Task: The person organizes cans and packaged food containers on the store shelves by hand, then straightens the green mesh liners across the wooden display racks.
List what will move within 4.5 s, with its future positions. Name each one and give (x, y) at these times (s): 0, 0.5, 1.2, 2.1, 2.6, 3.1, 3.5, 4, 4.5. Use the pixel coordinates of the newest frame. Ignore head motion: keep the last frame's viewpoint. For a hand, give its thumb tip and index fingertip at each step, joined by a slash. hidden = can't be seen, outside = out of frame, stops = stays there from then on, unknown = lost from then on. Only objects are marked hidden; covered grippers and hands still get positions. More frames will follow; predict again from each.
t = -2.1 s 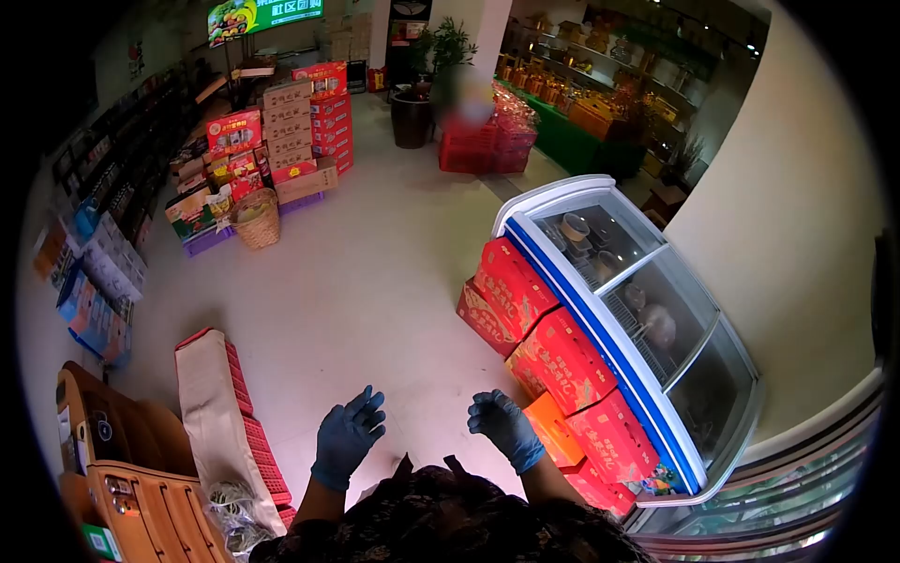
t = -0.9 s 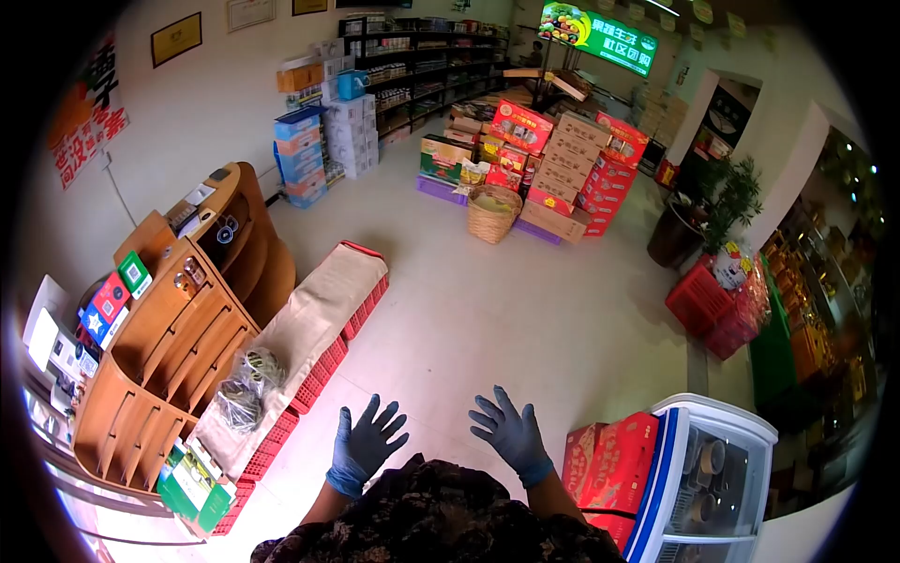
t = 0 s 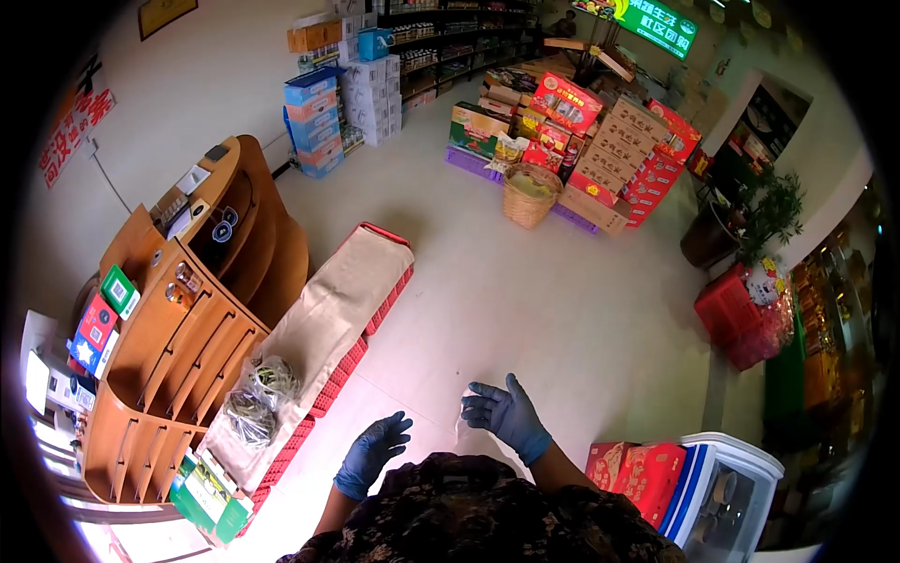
left hand: (383, 426)/(401, 414) (439, 212)/(453, 216) (443, 84)/(453, 91) (403, 58)/(409, 62) (403, 42)/(409, 45) (414, 33)/(418, 36) (424, 34)/(427, 36) (430, 26)/(433, 27) (422, 27)/(416, 28)
right hand: (512, 372)/(469, 387) (545, 195)/(517, 202) (512, 107)/(495, 111) (442, 54)/(432, 58) (437, 50)/(428, 52) (438, 36)/(431, 39) (445, 34)/(438, 37) (448, 29)/(445, 32) (425, 23)/(425, 21)

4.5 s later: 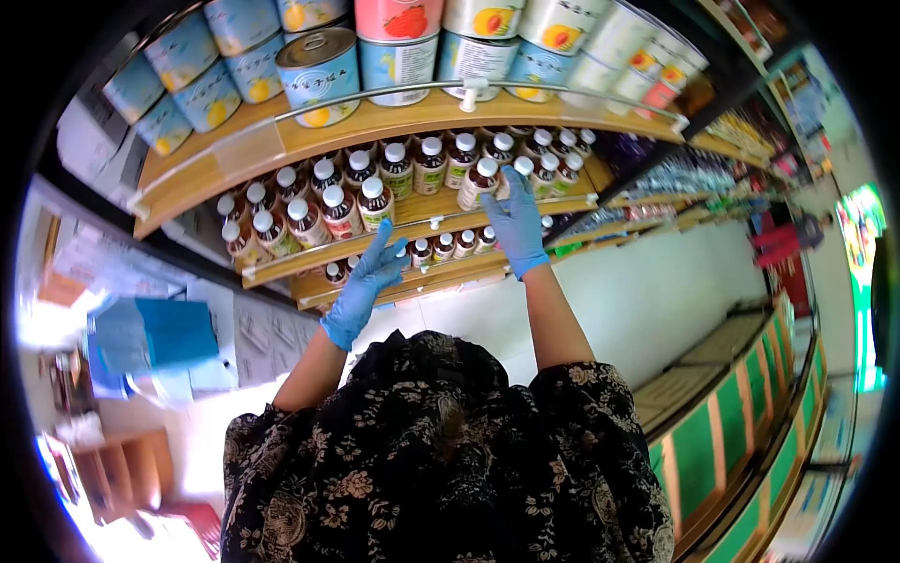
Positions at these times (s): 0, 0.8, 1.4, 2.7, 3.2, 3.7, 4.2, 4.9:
white-capped drink bottle: (480, 183) (420, 191) (483, 180) stops
white-capped drink bottle: (543, 176) (543, 176) hidden hidden hidden (559, 175) (540, 175) (524, 179)
white-capped drink bottle: hidden hidden hidden hidden hidden (540, 150) (540, 150) (572, 172)
left hand: (399, 268)/(390, 228) (408, 279)/(405, 261) (441, 235)/(434, 211) (483, 232)/(477, 216) (467, 202)/(472, 192) (565, 203)/(554, 163) (541, 175)/(538, 154) (514, 171)/(518, 153)
right hand: (485, 197)/(508, 168) (406, 190)/(412, 171) (513, 166)/(520, 148) (515, 172)/(522, 161) (529, 159)/(531, 153) (566, 180)/(566, 167) (534, 194)/(532, 183) (553, 168)/(544, 152)

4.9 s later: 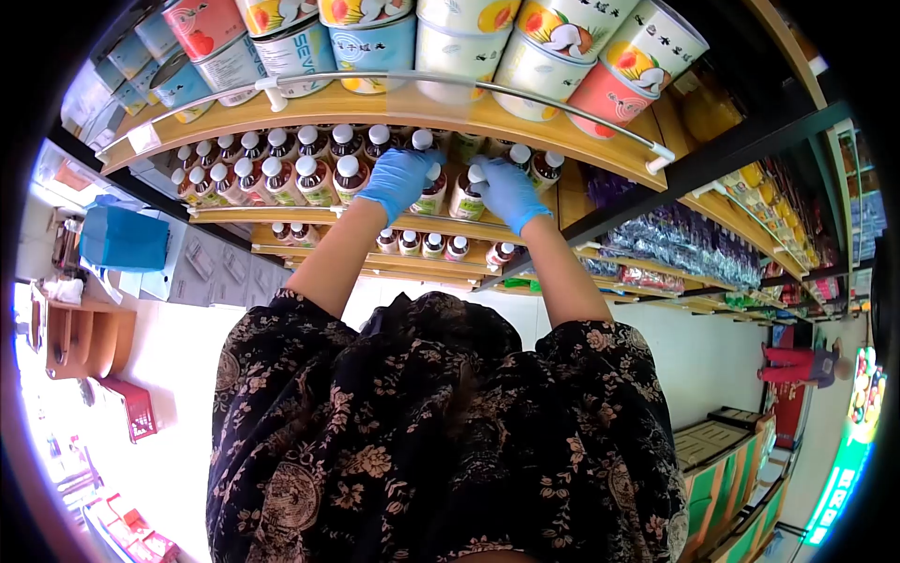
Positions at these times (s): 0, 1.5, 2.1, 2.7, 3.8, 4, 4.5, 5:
white-capped drink bottle: (430, 190) (382, 192) stops
white-capped drink bottle: (470, 193) (426, 191) stops
white-capped drink bottle: (516, 162) (516, 162) (511, 204) stops
white-capped drink bottle: (546, 170) (538, 176) (538, 208) stops
left hand: (424, 178)/(438, 158) (495, 201)/(499, 162) (525, 200)/(523, 175) (416, 207)/(422, 181) (497, 313)/(510, 299) (525, 350)/(536, 334) (482, 346)/(491, 321) (303, 286)/(297, 243)
right hand: (479, 185)/(474, 163) (537, 161)/(546, 152) (543, 200)/(542, 173) (431, 195)/(427, 175) (553, 354)/(549, 339) (593, 368)/(585, 355) (552, 360)/(540, 348) (422, 288)/(410, 278)

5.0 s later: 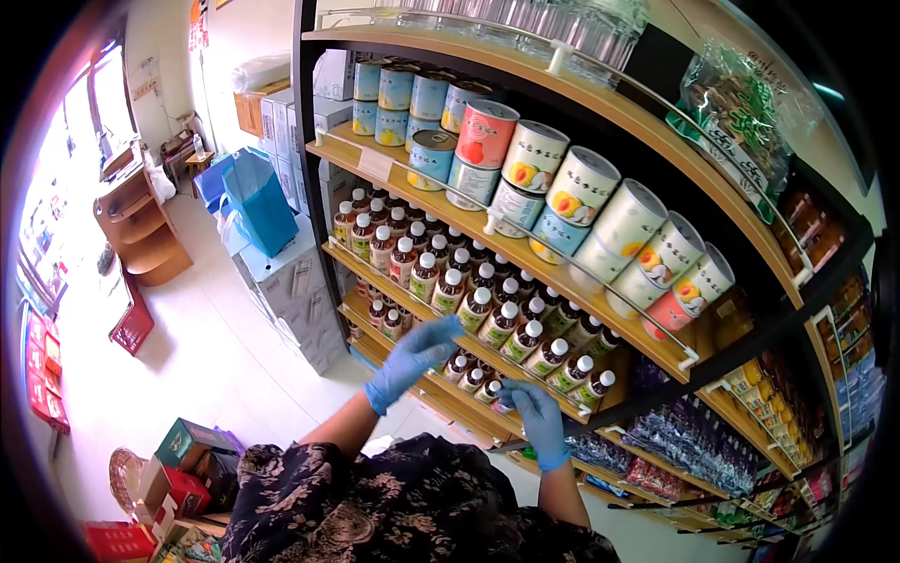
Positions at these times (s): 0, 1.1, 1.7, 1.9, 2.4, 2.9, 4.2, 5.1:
blue fruit can with gold lid: (432, 159) (436, 155) (405, 143) (375, 132) (344, 116) stops
pink fruit can: (487, 135) (469, 124) (468, 123) (465, 122) (459, 116) (467, 116) (382, 128) (379, 129)
blue can with white label panel: (472, 183) (472, 183) (472, 183) (472, 183) (472, 183) (472, 183) (472, 183) (419, 151)
left hand: (450, 348)/(454, 321) (432, 164)/(433, 126) (406, 148)/(413, 118) (376, 135)/(380, 108) (381, 122)/(388, 94) (475, 143)/(466, 104) (372, 135)/(377, 104) (381, 161)/(389, 141)
right hand: (515, 394)/(508, 386) (455, 122)/(473, 100) (460, 120)/(477, 103) (460, 118)/(475, 101) (488, 123)/(494, 109) (466, 157)/(490, 137) (402, 136)/(420, 117) (422, 145)/(424, 140)

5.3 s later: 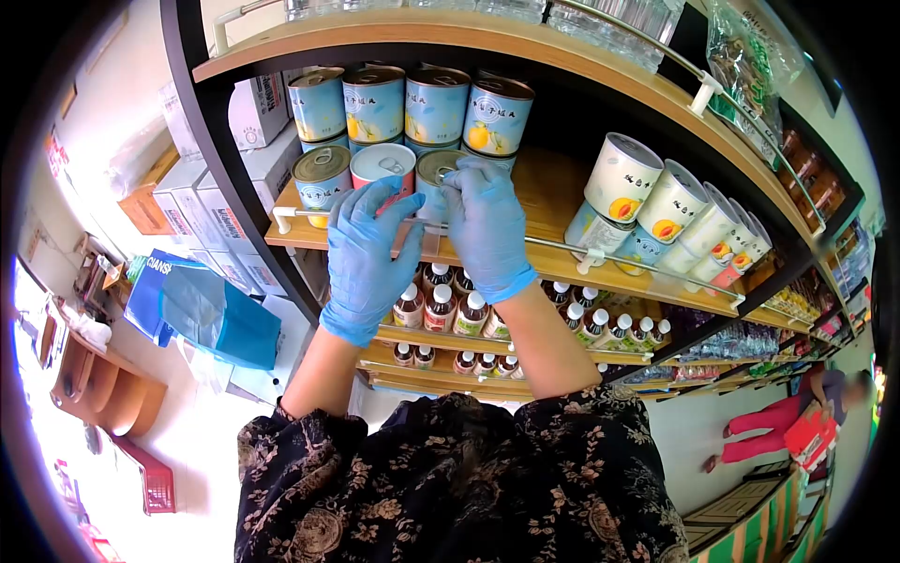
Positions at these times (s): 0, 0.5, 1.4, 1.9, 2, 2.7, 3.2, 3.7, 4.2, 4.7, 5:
blue fruit can with gold lid: (323, 183) (323, 183) (323, 183) (323, 183) (323, 183) (307, 180) (302, 195) stops
pink fruit can: (382, 172) (382, 172) (382, 172) (382, 172) (382, 172) (352, 189) (355, 198) stops
blue can with white label panel: (440, 186) (429, 201) stops
blue pear can: (318, 104) (318, 104) (318, 104) (318, 104) (318, 104) (318, 104) (315, 104) (319, 101) (287, 132) stops
blue pear can: (374, 104) (374, 104) (374, 104) (374, 104) (374, 104) (374, 104) (374, 104) (363, 102) (350, 130) stops
left hand: (415, 228)/(415, 199) (368, 183)/(369, 159) (592, 229)/(576, 167) (307, 110)/(276, 95) (306, 117)/(275, 100) (323, 169)/(302, 140) (306, 121)/(271, 94) (332, 100)/(298, 76) (294, 118)/(262, 89) (304, 154)/(272, 123) (335, 208)/(298, 162)
right hand: (448, 191)/(455, 183) (497, 128)/(527, 109) (618, 245)/(645, 226) (387, 124)/(397, 86) (361, 121)/(372, 81) (339, 185)/(355, 181) (352, 133)/(368, 100) (345, 123)/(354, 103) (325, 129)/(349, 81) (329, 164)/(393, 77) (476, 118)/(534, 82)

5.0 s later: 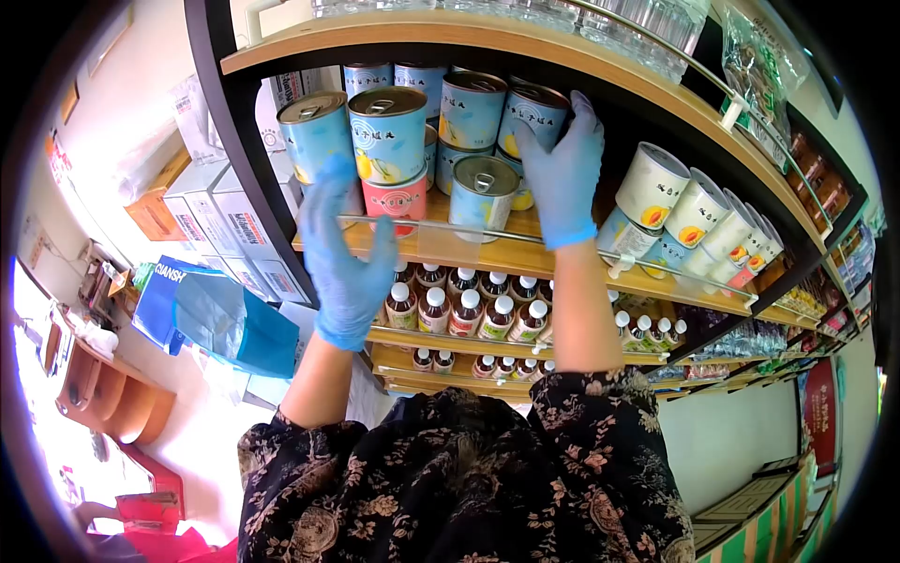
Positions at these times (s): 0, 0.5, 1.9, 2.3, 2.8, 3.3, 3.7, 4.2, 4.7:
blue pear can: (532, 121) (533, 131) (458, 142) stops
blue pear can: (522, 184) (522, 184) (522, 184) (522, 184) (522, 184) (518, 178) (529, 203) stops
left hand: (378, 214)/(342, 165) (467, 225)/(444, 170) (539, 263)/(546, 202) (661, 242)/(618, 155) (559, 223)/(531, 160) (514, 232)/(501, 180) (516, 224)/(520, 186) (670, 227)/(631, 155) (666, 214)/(642, 157)
right hand: (516, 125)/(573, 91) (517, 145)/(568, 102) (571, 237)/(604, 201) (680, 268)/(702, 247) (590, 200)/(598, 172) (528, 171)/(537, 162) (546, 199)/(552, 192) (686, 255)/(689, 243) (685, 248)/(697, 234)

